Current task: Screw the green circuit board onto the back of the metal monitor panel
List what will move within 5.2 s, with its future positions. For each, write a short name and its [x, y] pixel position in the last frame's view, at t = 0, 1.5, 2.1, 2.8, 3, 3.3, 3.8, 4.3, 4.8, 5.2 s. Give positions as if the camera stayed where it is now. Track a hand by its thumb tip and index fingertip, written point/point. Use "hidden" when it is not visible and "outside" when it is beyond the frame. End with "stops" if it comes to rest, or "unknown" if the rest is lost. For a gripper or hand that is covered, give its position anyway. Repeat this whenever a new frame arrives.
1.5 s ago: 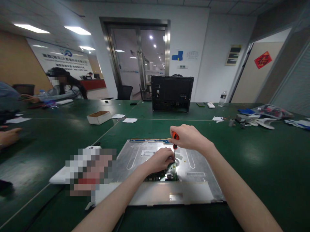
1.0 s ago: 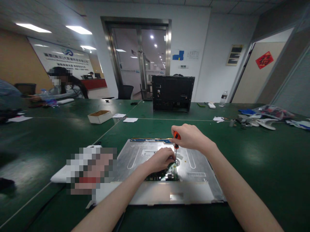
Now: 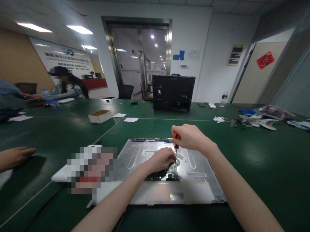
orange and black screwdriver: [176, 144] [176, 145] [176, 144] [185, 136] [191, 136] [199, 146] [202, 143] [200, 145] stops
left hand: [172, 160]/[174, 163] [172, 161]/[174, 163] [172, 160]/[174, 163] [152, 143]/[152, 143] [153, 150]/[153, 150] [155, 153]/[157, 155] [175, 177]/[180, 177] [177, 181]/[177, 179] [175, 177]/[176, 179] [175, 179]/[176, 180]
right hand: [172, 140]/[175, 137] [176, 143]/[174, 139] [172, 142]/[175, 138] [182, 133]/[186, 131] [189, 133]/[193, 132] [199, 139]/[202, 140] [206, 138]/[207, 141] [204, 139]/[205, 143] [204, 140]/[205, 143] [204, 139]/[205, 140]

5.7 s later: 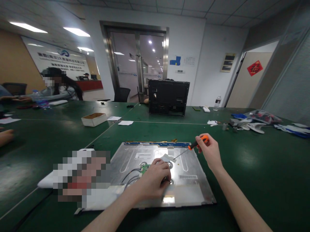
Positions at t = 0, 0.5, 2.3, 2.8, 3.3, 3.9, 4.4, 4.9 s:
orange and black screwdriver: [192, 146] [187, 151] hidden hidden [212, 166] [173, 162] stops

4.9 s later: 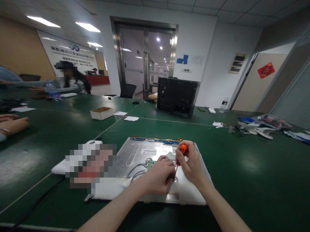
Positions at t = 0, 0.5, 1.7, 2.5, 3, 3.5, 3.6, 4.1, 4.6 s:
right hand: [177, 151]/[178, 148] [181, 154]/[175, 144] [176, 157]/[177, 147] [172, 157]/[176, 152] [176, 154]/[176, 149] [177, 154]/[174, 144] [181, 154]/[175, 142] [177, 155]/[175, 146] [174, 156]/[175, 147]

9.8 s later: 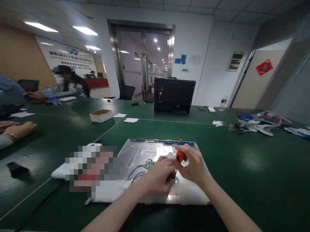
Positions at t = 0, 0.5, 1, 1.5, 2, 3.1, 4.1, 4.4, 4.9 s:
right hand: [173, 159]/[174, 152] [178, 159]/[173, 148] [175, 159]/[173, 150] [174, 158]/[175, 154] [172, 152]/[181, 155] [176, 163]/[173, 153] [176, 162]/[174, 154] [172, 155]/[176, 153] [171, 153]/[177, 153]

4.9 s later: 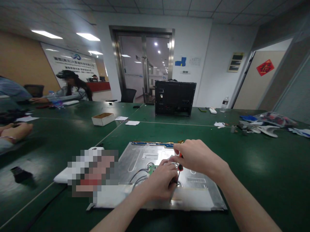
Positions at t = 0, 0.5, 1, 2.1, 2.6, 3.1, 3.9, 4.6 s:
right hand: [173, 156]/[179, 157] [173, 159]/[176, 154] [178, 160]/[176, 155] [179, 162]/[175, 157] [176, 160]/[177, 155] [178, 160]/[178, 157] [174, 162]/[178, 157] [176, 161]/[179, 160]

